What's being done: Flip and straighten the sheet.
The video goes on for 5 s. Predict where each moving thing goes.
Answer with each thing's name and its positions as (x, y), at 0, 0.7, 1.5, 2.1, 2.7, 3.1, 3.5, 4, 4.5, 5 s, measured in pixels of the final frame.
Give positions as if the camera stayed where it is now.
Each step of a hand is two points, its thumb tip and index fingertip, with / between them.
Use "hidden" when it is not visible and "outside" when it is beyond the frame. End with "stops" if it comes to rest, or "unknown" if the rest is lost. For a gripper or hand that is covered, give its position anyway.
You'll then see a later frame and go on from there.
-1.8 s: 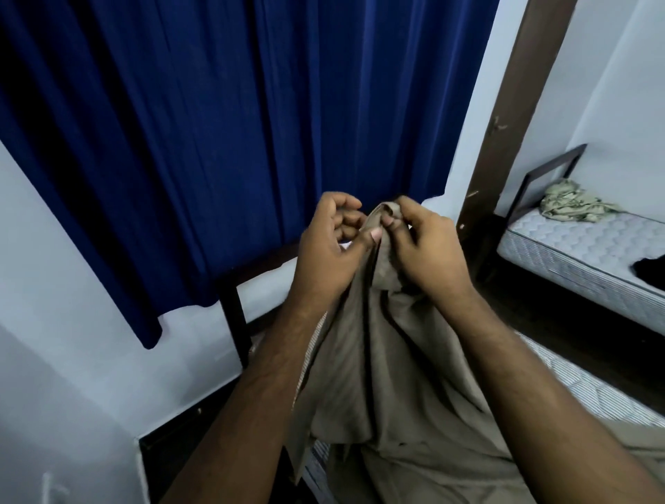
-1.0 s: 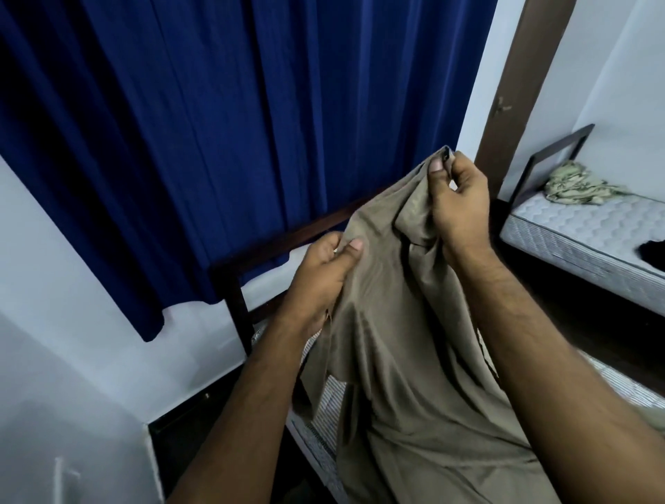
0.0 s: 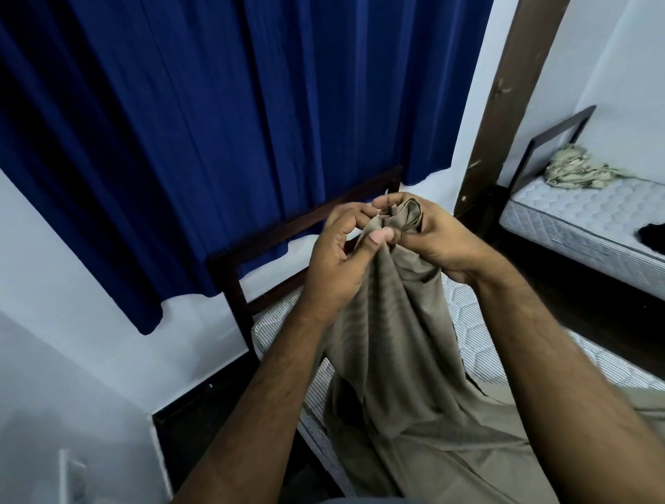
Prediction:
khaki bed sheet: (421, 390) (432, 395) (402, 367) (408, 381) (435, 411) (442, 415) (441, 424) (440, 436) (446, 438) (450, 420)
left hand: (379, 231)/(376, 235) (387, 260)/(378, 276) (311, 245)/(284, 239) (349, 254)/(350, 267) (374, 243)/(380, 252) (347, 231)/(355, 237) (336, 230)/(345, 229) (330, 225)/(336, 225) (357, 200)/(362, 206) (305, 202)/(310, 219)
right hand: (381, 235)/(377, 212) (406, 204)/(396, 191) (387, 211)/(380, 207) (393, 198)/(391, 196) (388, 255)/(403, 222) (452, 191)/(455, 191) (408, 249)/(396, 246) (400, 303)/(384, 303) (389, 316)/(371, 295) (441, 304)/(430, 292)

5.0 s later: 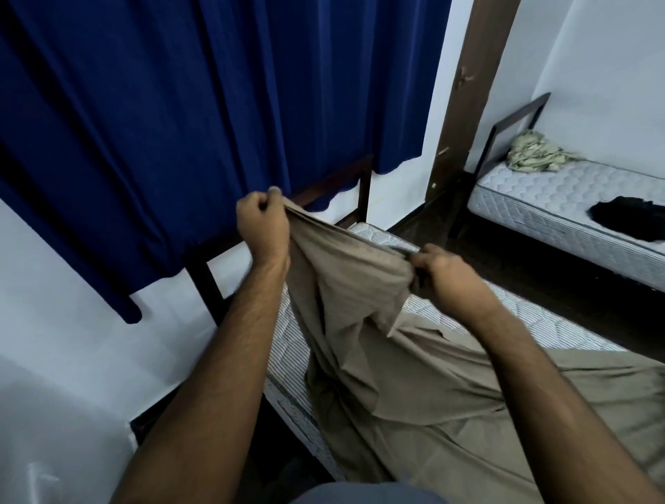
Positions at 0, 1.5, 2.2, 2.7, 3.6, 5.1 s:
khaki bed sheet: (426, 390) (427, 399) (424, 401) (425, 401) (422, 397) (446, 392)
left hand: (275, 189)/(281, 207) (384, 258)/(375, 261) (366, 254)/(366, 265) (371, 258)/(378, 256) (367, 247)/(373, 242) (408, 221)/(410, 214)
right hand: (413, 283)/(403, 272) (376, 243)/(366, 231) (381, 236)/(378, 227) (367, 244)/(375, 216) (370, 252)/(369, 247) (404, 241)/(393, 251)

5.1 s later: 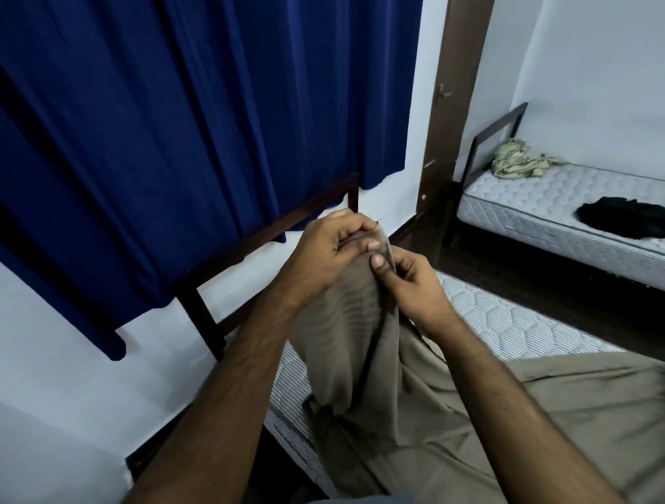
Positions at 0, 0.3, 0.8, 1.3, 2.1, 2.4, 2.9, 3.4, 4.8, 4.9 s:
khaki bed sheet: (421, 405) (437, 412) (439, 428) (431, 427) (429, 404) (428, 397) (403, 368) (367, 361) (541, 488) (557, 497)
left hand: (373, 238)/(375, 231) (380, 247)/(383, 232) (362, 270)/(355, 246) (352, 294)/(320, 272) (397, 372)/(360, 370) (394, 376)/(364, 368) (309, 340)/(290, 338) (217, 294)/(189, 290) (543, 343)/(537, 334) (561, 352)/(556, 343)
right hand: (373, 257)/(364, 267) (382, 275)/(372, 277) (376, 273)/(367, 276) (357, 268)/(343, 261) (354, 196)/(350, 197) (346, 187)/(342, 195) (370, 180)/(369, 178) (371, 214)/(361, 220) (532, 363)/(531, 335) (551, 359)/(545, 344)

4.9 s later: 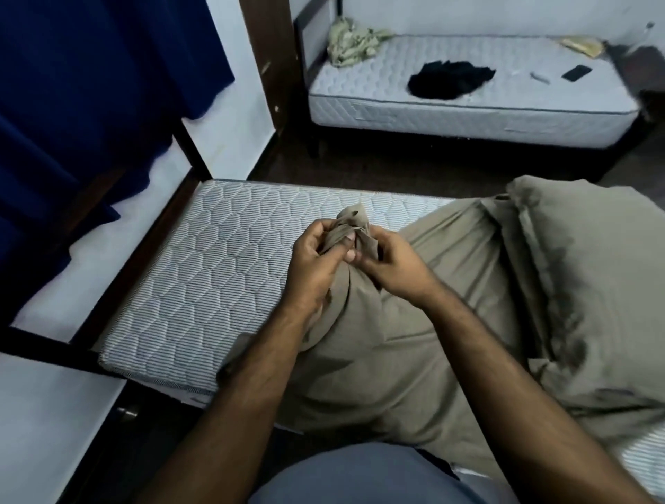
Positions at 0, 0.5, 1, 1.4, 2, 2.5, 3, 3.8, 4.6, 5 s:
khaki bed sheet: (400, 343) (430, 374) (453, 339) (463, 343) (478, 332) stops
stack of khaki pillows: (594, 286) (594, 286) (594, 286) (594, 286) (597, 281) (584, 291) (624, 271) (430, 195) (172, 256) (160, 184)
left hand: (352, 238)/(349, 232) (454, 313)/(437, 281) (561, 369)/(533, 342) (594, 404)/(570, 389) (637, 337)/(574, 332) (626, 342)/(585, 345) (606, 294)/(603, 308) (381, 255)/(339, 229) (84, 304)/(73, 300) (132, 232)/(122, 236)
right hand: (344, 249)/(343, 235) (444, 289)/(441, 284) (574, 351)/(599, 365) outside outside outside outside (512, 192)/(472, 184) (197, 224)/(182, 227) (199, 159)/(190, 167)

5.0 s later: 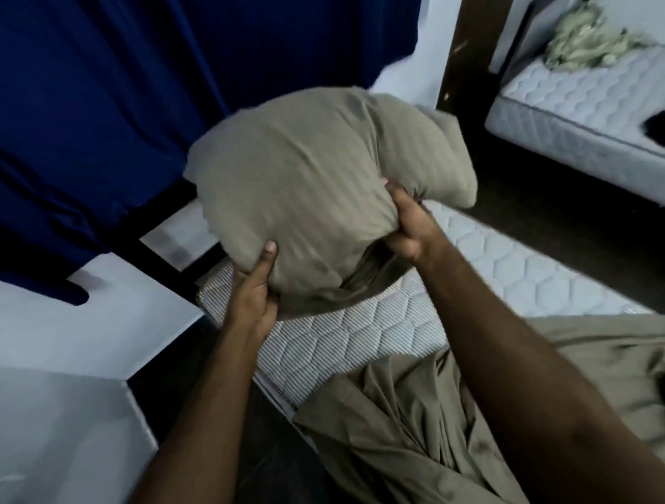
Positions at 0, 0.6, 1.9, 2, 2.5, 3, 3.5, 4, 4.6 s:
khaki bed sheet: (447, 416) (447, 416) (447, 416) (447, 416) (447, 416) outside outside outside outside
stack of khaki pillows: (322, 192) (365, 222) outside stops
left hand: (275, 246)/(263, 236) (381, 283)/(376, 287) outside outside outside outside outside outside outside
right hand: (378, 183)/(362, 187) (430, 278)/(432, 275) outside outside outside outside outside outside outside

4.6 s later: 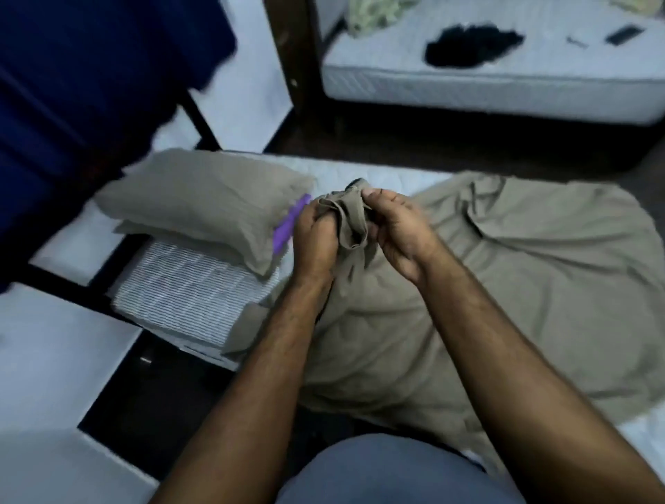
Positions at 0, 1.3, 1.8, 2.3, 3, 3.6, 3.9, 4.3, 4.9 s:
khaki bed sheet: (436, 312) (355, 270) (349, 270) (349, 276) (356, 281) (372, 268) (370, 271) (365, 268) (350, 265)
left hand: (345, 208)/(355, 203) (64, 91)/(74, 70) unknown
right hand: (363, 195)/(354, 201) (265, 55)/(251, 48) (212, 92)/(197, 104) (157, 17)/(163, 138) (242, 181)/(233, 186) (280, 62)/(270, 73) (196, 29)/(196, 50) (201, 20)/(188, 29) (278, 50)/(248, 53)

